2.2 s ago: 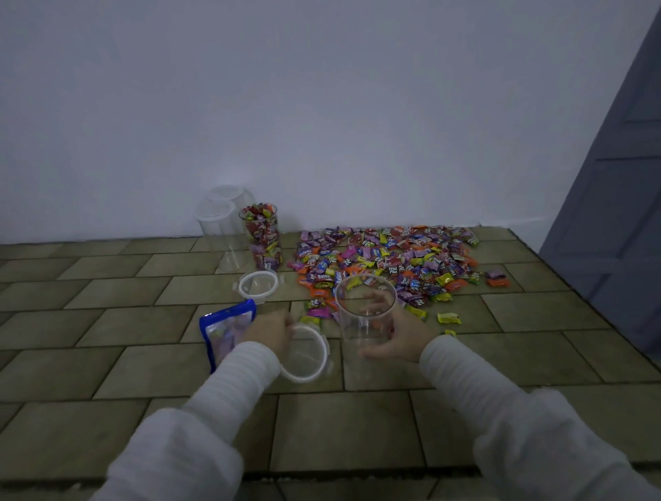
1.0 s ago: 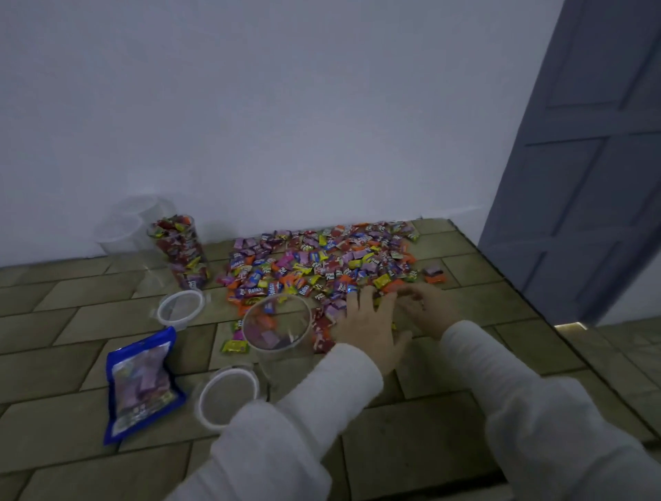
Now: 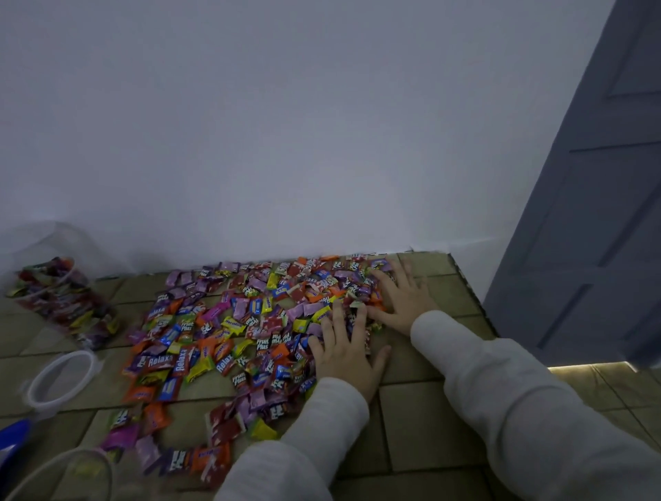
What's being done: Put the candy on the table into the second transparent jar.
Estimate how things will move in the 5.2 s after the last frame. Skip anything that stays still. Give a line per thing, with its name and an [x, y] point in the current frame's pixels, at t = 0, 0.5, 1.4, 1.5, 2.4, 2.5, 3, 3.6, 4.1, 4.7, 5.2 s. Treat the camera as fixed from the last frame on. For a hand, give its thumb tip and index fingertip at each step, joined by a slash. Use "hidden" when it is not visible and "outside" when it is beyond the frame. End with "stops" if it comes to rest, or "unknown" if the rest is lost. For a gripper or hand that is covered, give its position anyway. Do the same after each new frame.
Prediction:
handful of mostly purple wrapped candies: hidden [327, 317] [287, 308] [282, 311] [84, 337] [22, 375] outside outside hidden hidden hidden
handful of candies with orange wrapper: hidden [358, 301] [335, 301] [332, 302] [251, 331] [224, 343] [100, 409] [112, 422] [86, 441] [45, 441] [35, 449]
left hand: [389, 342]/[361, 303] [352, 341]/[340, 320] [298, 301]/[290, 288] [293, 303]/[283, 287] [113, 318]/[93, 291] [61, 350]/[29, 325] outside outside outside/[19, 464] [30, 431]/[122, 434] [52, 424]/[90, 461]
right hand: [362, 308]/[368, 268] [345, 305]/[343, 286] [319, 291]/[323, 298] [318, 289]/[323, 303] [257, 270]/[240, 302] [234, 281]/[215, 314] [110, 339]/[93, 375] [101, 361]/[124, 361] [102, 367]/[78, 398] outside/[7, 417] outside

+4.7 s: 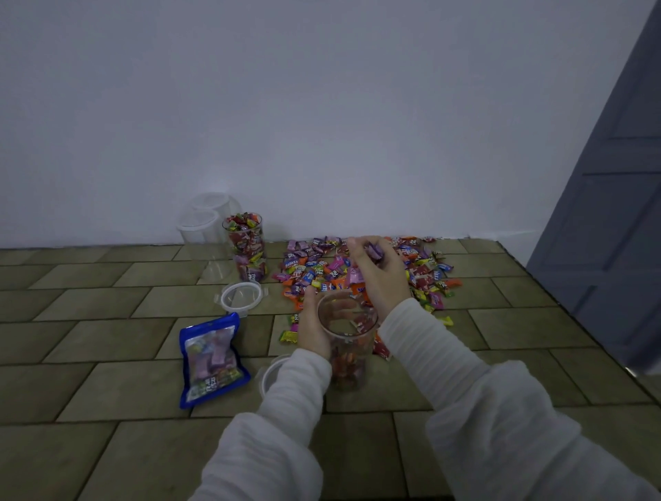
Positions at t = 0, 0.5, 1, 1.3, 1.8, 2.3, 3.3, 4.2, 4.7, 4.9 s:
handful of candies with orange wrapper: [370, 260] [361, 266] [369, 272] [366, 282] hidden hidden hidden hidden hidden hidden
handful of candies with yellow wrapper: hidden hidden hidden hidden hidden hidden [382, 303] [402, 269] [379, 224] [334, 236]
handful of candies with blue wrapper: hidden hidden hidden hidden hidden hidden [411, 298] [439, 264] [423, 248] [399, 250]
left hand: [310, 283]/[349, 296] [312, 286]/[347, 300] [313, 285]/[348, 294] [314, 287]/[346, 298] [315, 286]/[348, 298] [402, 242]/[409, 233] [405, 312]/[385, 300] [416, 262]/[411, 259] [393, 211]/[390, 204] [347, 221]/[349, 216]
right hand: [349, 240]/[350, 249] [334, 260]/[334, 259] [350, 267]/[343, 265] [343, 291]/[341, 285] [348, 305]/[339, 287] [410, 284]/[405, 280] [399, 303]/[402, 293] [431, 244]/[425, 259] [444, 199]/[414, 221] [416, 201]/[389, 217]

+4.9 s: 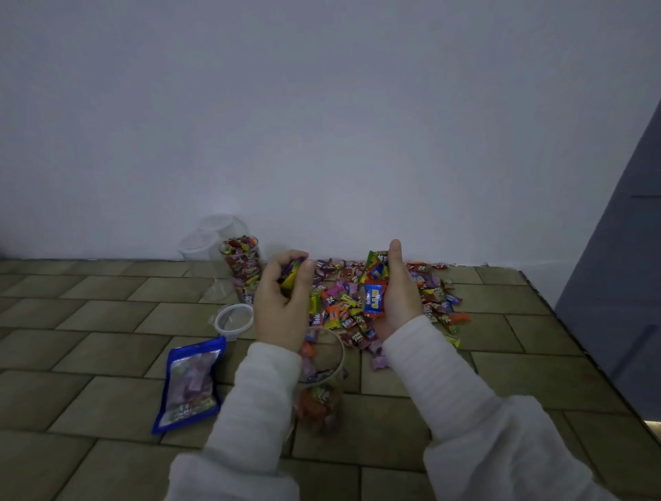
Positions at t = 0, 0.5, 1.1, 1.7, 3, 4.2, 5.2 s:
handful of candies with yellow wrapper: [291, 276] [274, 296] [283, 303] hidden hidden hidden hidden
handful of candies with blue wrapper: [376, 287] [342, 305] [341, 311] [339, 312] [318, 310] [324, 314] hidden
left hand: [307, 260]/[308, 254] [289, 280]/[293, 276] [304, 288]/[308, 292] [313, 312]/[307, 307] [278, 314]/[322, 336] [282, 316]/[321, 337] [290, 302]/[307, 306]
right hand: [390, 237]/[372, 250] [363, 255]/[354, 267] [358, 262]/[352, 272] [355, 264]/[352, 270] [322, 274]/[308, 291] [304, 311]/[299, 312] [343, 315]/[334, 314]

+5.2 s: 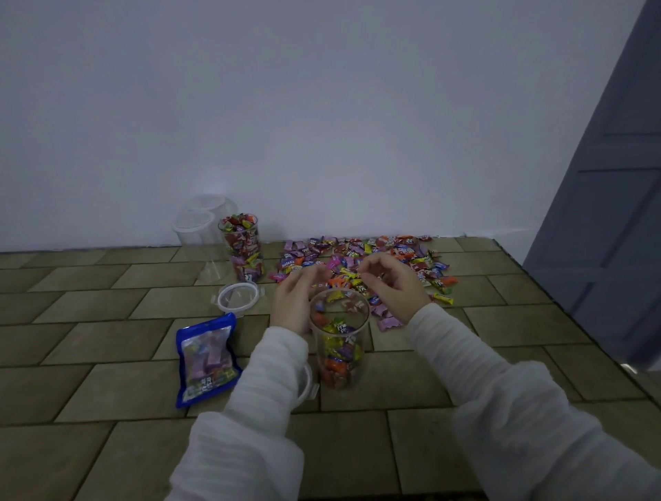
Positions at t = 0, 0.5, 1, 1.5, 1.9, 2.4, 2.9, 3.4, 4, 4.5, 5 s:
handful of blue and dark red candies: hidden hidden hidden [396, 284] [396, 284] [395, 262] [393, 230] [324, 233] [309, 273] hidden hidden
handful of yellow and red candies: hidden hidden hidden [421, 269] [412, 272] [421, 252] [424, 225] [367, 230] [356, 249] [360, 252] [353, 254]
left hand: [314, 266]/[330, 269] [427, 252]/[428, 245] [431, 306]/[415, 289] [422, 289]/[403, 279] [408, 290]/[404, 279] [400, 271]/[400, 253] [397, 229]/[394, 219] [328, 232]/[325, 222] [331, 264]/[317, 259] [342, 283]/[333, 266] [291, 283]/[344, 296]
right hand: [364, 275]/[359, 273] [415, 278]/[410, 274] [427, 284]/[431, 272] [408, 277]/[411, 254] [405, 274]/[406, 263] [415, 247]/[414, 244] [424, 209]/[415, 212] [366, 222]/[367, 214] [357, 235]/[367, 229] [365, 243]/[369, 236] [358, 240]/[361, 233]

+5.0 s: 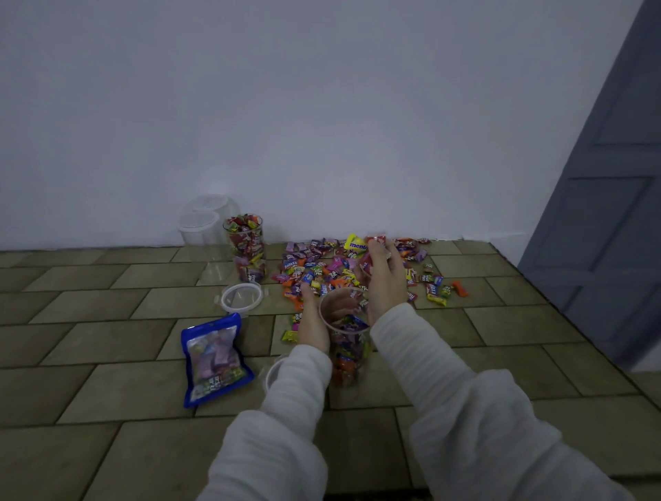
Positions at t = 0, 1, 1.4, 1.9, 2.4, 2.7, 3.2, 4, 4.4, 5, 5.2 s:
handful of yellow and red candies: [364, 254] [356, 289] hidden hidden hidden hidden hidden hidden hidden hidden hidden
handful of red and yellow-green candies: hidden hidden hidden hidden hidden hidden [293, 268] [308, 271] [310, 265] [316, 247] [314, 239]
handful of purple wrapped candies: hidden hidden hidden hidden hidden hidden [297, 251] [320, 255] [328, 245] [359, 228] [369, 226]
left hand: [301, 283]/[353, 296] [313, 285]/[344, 301] [311, 285]/[342, 300] [314, 285]/[349, 298] [312, 278]/[316, 281] [311, 278]/[298, 273] [313, 269]/[293, 259] [314, 269]/[300, 267] [315, 262]/[309, 265] [327, 244]/[323, 250] [326, 234]/[325, 238]
right hand: [369, 240]/[371, 234] [344, 297]/[339, 289] [342, 288]/[340, 275] [352, 276]/[349, 267] [340, 260]/[334, 258] [324, 258]/[318, 255] [287, 254]/[282, 242] [313, 256]/[316, 251] [322, 250]/[324, 244] [348, 223]/[351, 223] [361, 216]/[361, 221]

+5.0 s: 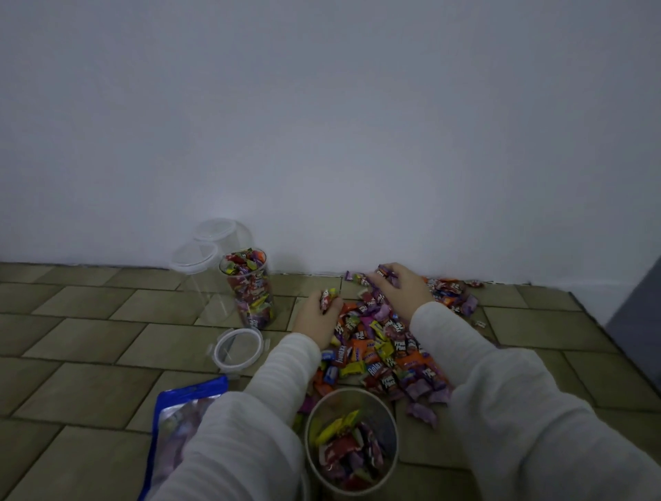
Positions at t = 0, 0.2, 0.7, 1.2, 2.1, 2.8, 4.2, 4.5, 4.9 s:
handful of red and yellow-green candies: [327, 300] [322, 294] [304, 298] [300, 347] [328, 373] hidden hidden hidden hidden
handful of purple wrapped candies: [386, 277] [398, 280] [410, 304] [376, 347] [384, 350] [384, 351] [374, 380] [370, 412] [354, 447]
left hand: [341, 298]/[337, 303] [338, 290]/[337, 293] [319, 288]/[321, 292] [324, 333]/[324, 333] [359, 361]/[357, 374] [306, 370]/[358, 357] [319, 384]/[354, 376] [322, 382]/[351, 376] [314, 378]/[361, 385]
right hand: [371, 272]/[377, 267] [387, 268]/[388, 271] [408, 281]/[402, 314] [381, 314]/[368, 335] [398, 317]/[386, 336] [395, 317]/[387, 323] [350, 379]/[355, 367] [339, 411]/[338, 393] [352, 424]/[333, 400]

